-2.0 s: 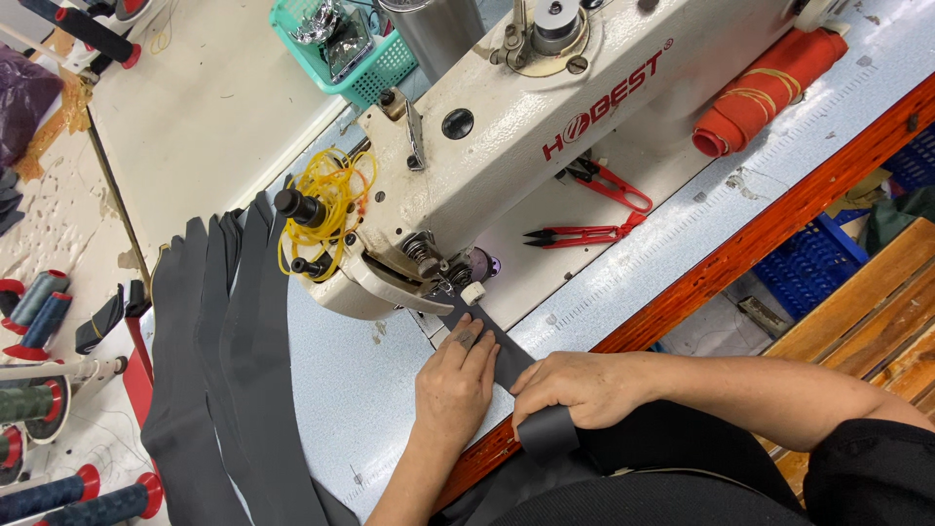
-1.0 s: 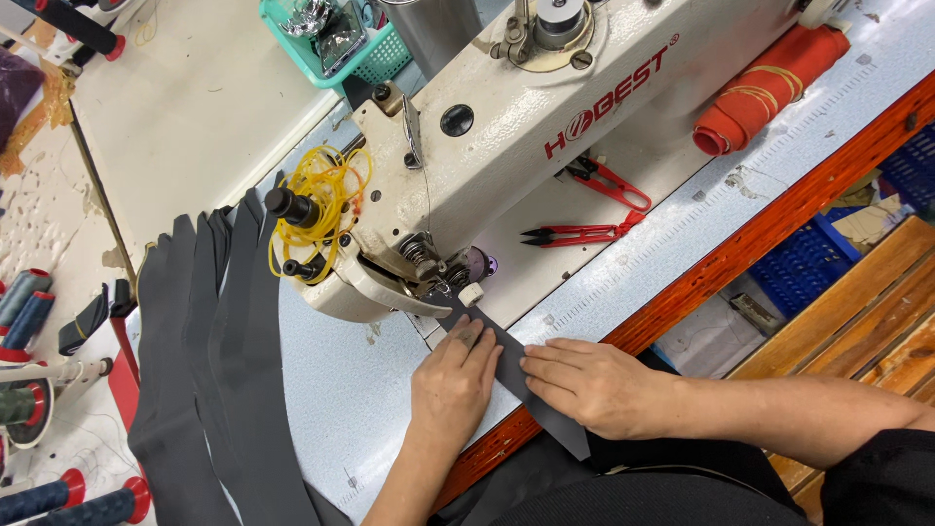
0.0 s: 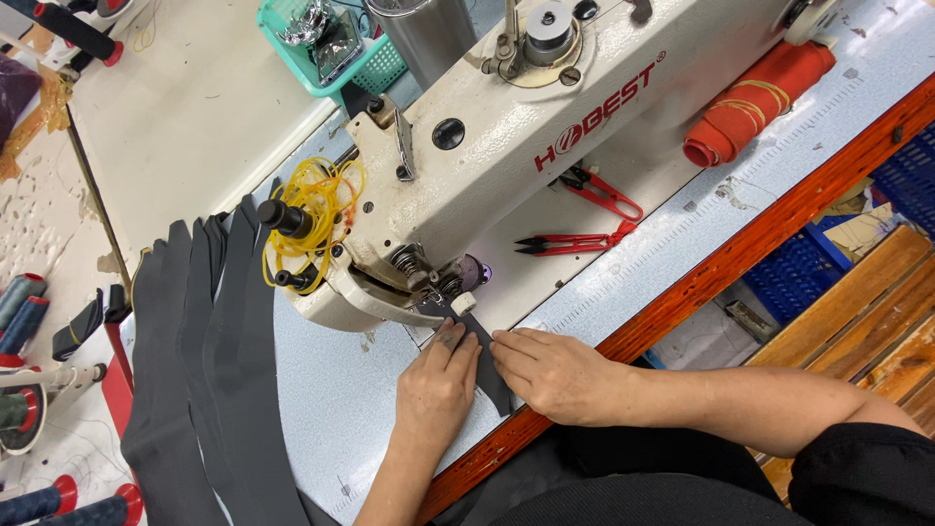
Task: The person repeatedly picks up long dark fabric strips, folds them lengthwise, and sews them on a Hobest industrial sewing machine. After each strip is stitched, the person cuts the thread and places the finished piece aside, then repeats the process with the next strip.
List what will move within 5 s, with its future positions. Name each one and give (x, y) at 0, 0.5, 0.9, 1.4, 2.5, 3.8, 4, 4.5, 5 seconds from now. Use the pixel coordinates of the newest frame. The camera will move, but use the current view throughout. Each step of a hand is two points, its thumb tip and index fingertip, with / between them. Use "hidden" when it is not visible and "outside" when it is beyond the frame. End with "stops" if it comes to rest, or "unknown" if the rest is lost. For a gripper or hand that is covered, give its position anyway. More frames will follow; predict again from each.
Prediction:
dark grey fabric strip: (482, 351) (471, 339) (454, 323) (440, 309) (395, 330) outside outside outside outside
left hand: (475, 348)/(472, 336) (469, 352)/(465, 336) (474, 356)/(474, 344) (461, 340)/(462, 328) (378, 301)/(374, 309) outside outside outside outside
right hand: (512, 373)/(494, 360) (504, 342)/(483, 338) (495, 342)/(477, 337) (505, 320)/(472, 315) (501, 320)/(477, 318) (440, 521)/(457, 521) (453, 522)/(473, 517) outside (521, 470)/(526, 444)

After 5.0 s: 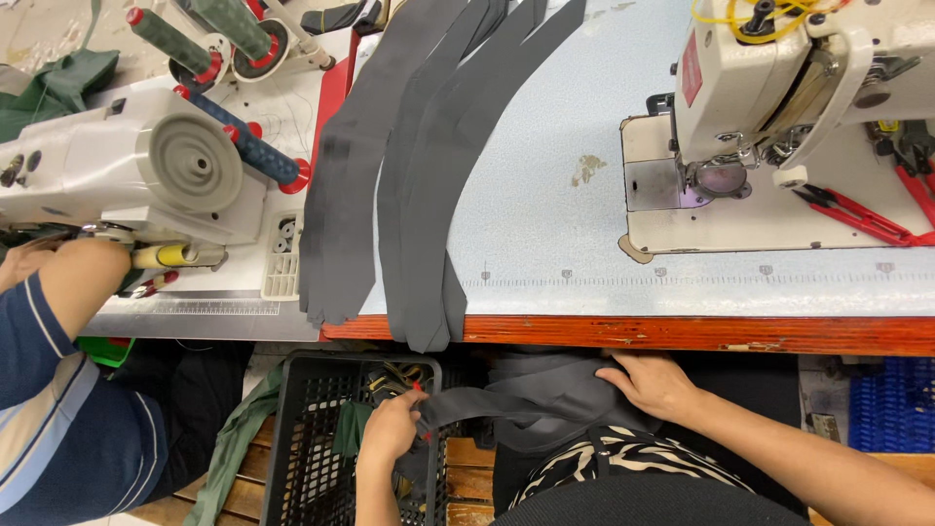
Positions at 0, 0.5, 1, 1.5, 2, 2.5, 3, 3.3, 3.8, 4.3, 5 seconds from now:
dark grey fabric strip: (526, 394) (493, 399) (532, 395) (578, 391) (578, 391) (578, 391) (578, 391) (578, 391) (578, 391) hidden hidden
narrow dark grey fabric strip: hidden hidden (448, 156) (448, 156) (448, 169) (498, 164) (500, 164) (500, 163) (498, 163) (532, 194) hidden
curved dark grey fabric strip: hidden hidden (352, 148) (352, 148) (352, 148) (352, 148) (352, 148) (355, 148) (422, 165) (496, 219) (615, 287)
left hand: (409, 415)/(428, 399) (380, 419)/(398, 415) (424, 318)/(413, 303) (409, 294)/(410, 299) (411, 280)/(411, 287) (363, 260)/(353, 257) (363, 259)/(353, 256) (357, 254)/(352, 258) (524, 291)/(520, 294) (496, 290)/(495, 253) (559, 171)/(498, 113)
right hand: (601, 374)/(609, 363) (568, 410)/(557, 373) (583, 390)/(575, 365) (528, 358)/(517, 351) (496, 298)/(490, 305) (481, 252)/(462, 248) (482, 251)/(469, 248) (486, 255)/(474, 247) (484, 217)/(475, 254) (550, 322)/(535, 308) (683, 411)/(641, 387)

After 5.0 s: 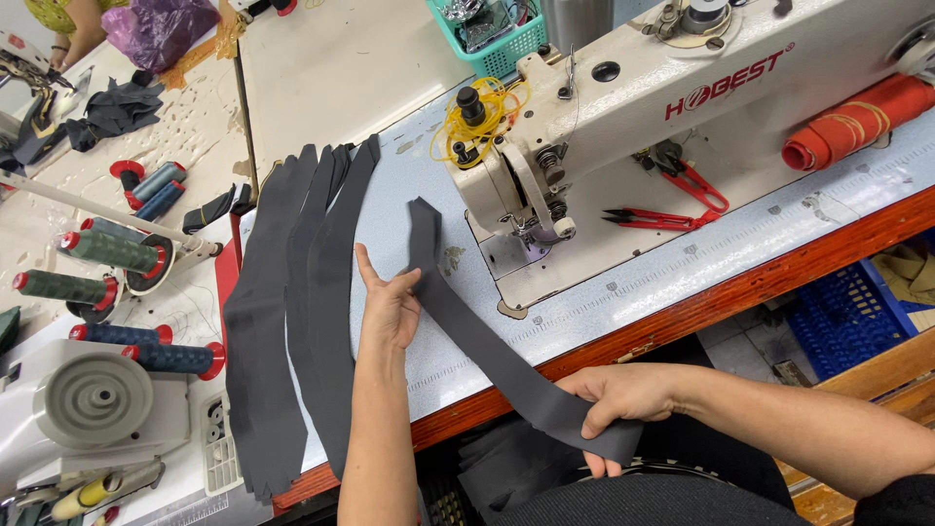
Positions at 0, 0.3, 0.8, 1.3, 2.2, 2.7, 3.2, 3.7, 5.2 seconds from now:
curved dark grey fabric strip: (489, 355) (503, 359) (533, 316) (502, 372) (480, 338) (523, 333) (557, 316) (564, 305) (591, 314)
left hand: (419, 274)/(356, 247) (446, 277)/(428, 241) (533, 361)/(478, 318) (480, 350)/(422, 297) (458, 309)/(435, 272) (489, 276)/(484, 270) (515, 255)/(481, 272) (513, 241)/(499, 234) (566, 308)/(565, 294)
right hand: (588, 438)/(551, 431) (602, 441)/(565, 448) (520, 326)/(504, 322) (509, 398)/(520, 402) (504, 386)/(470, 410) (552, 438)/(533, 437) (621, 446)/(604, 448) (615, 430)/(592, 434) (636, 415)/(594, 421)

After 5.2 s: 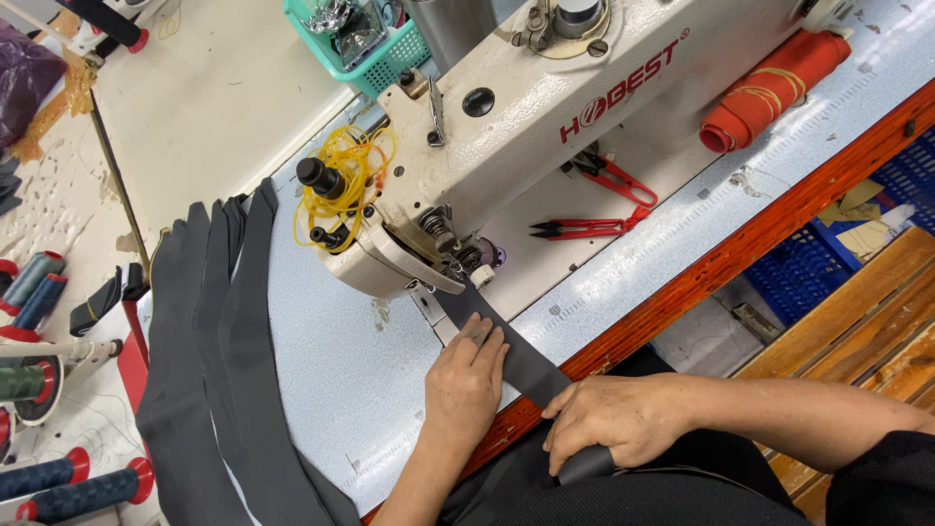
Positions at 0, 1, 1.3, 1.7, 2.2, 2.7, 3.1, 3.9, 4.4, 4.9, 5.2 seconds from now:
curved dark grey fabric strip: (523, 365) (516, 348) (505, 342) (497, 325) (499, 341) (504, 344) (502, 340) (464, 296) (445, 298) (433, 294) (405, 353)
left hand: (504, 344)/(499, 330) (498, 334)/(493, 319) (490, 322)/(486, 311) (489, 324)/(487, 314) (481, 322)/(479, 309) (489, 334)/(485, 321) (497, 341)/(494, 329) (487, 333)/(484, 317) (414, 288)/(399, 274) (413, 260)/(400, 262) (429, 363)/(401, 355)
right hand: (597, 454)/(553, 475) (566, 399)/(522, 433) (515, 404)/(506, 416) (520, 383)/(502, 372) (531, 378)/(516, 367) (533, 369)/(518, 361) (532, 341)/(510, 333) (516, 311)/(484, 309) (509, 308)/(485, 309) stops

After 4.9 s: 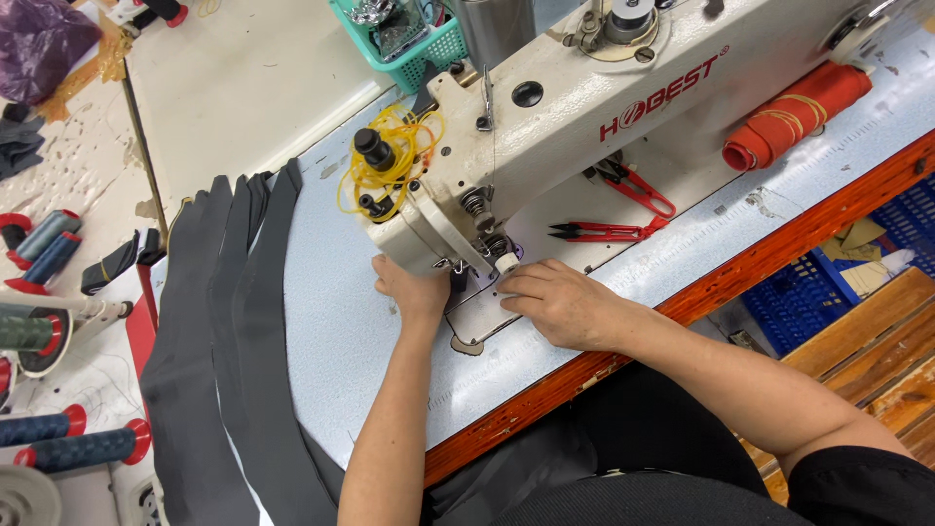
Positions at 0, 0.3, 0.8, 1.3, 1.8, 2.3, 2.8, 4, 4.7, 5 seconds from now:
curved dark grey fabric strip: (453, 285) (425, 337) (408, 410) (482, 510) (482, 507) outside outside outside hidden hidden
narrow dark grey fabric strip: hidden hidden hidden hidden (246, 369) (250, 373) (302, 350) (312, 356) (345, 337) hidden
curved dark grey fabric strip: hidden hidden hidden hidden (143, 421) (143, 421) (143, 421) (251, 416) (432, 439) (449, 411)
left hand: (436, 251)/(423, 252) (446, 349)/(419, 340) outside outside (317, 514)/(298, 512) (298, 515)/(302, 524) (244, 501)/(226, 506) (348, 488)/(347, 462) (292, 356)/(302, 335) (428, 383)/(416, 360)
right hand: (526, 303)/(504, 305) (526, 309)/(506, 309) (425, 333)/(396, 314) (493, 508)/(508, 510) (517, 470)/(518, 445) (412, 501)/(401, 511) (343, 451)/(335, 460) (359, 454)/(349, 450) (583, 491)/(538, 500) (486, 450)/(470, 382)

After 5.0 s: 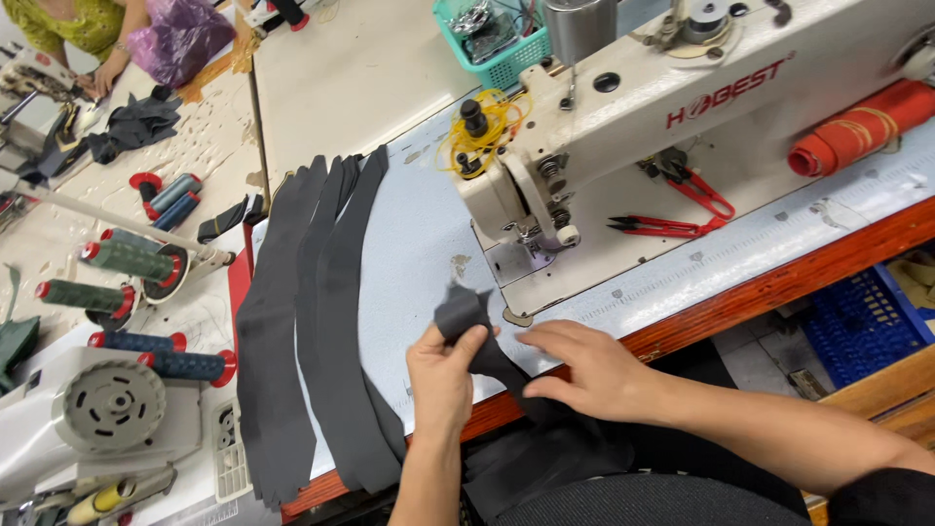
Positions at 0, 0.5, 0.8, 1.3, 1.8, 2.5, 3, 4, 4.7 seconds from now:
curved dark grey fabric strip: (497, 358) (485, 371) (483, 371) (477, 367) (468, 366) (483, 369) (524, 345) (572, 329) (594, 341)
left hand: (482, 329)/(473, 310) (431, 314)/(429, 300) (435, 321)/(430, 310) (448, 335)/(437, 325) (437, 329)/(427, 325) (431, 320)/(400, 298) (480, 275)/(470, 254) (509, 244)/(503, 233) (579, 327)/(578, 314)
right hand: (527, 391)/(519, 336) (512, 410)/(515, 416) (501, 400)/(522, 399) (477, 363)/(471, 376) (472, 368)/(478, 375) (500, 304)/(470, 301) (570, 441)/(535, 449) (626, 437)/(605, 446) (641, 438)/(635, 451)

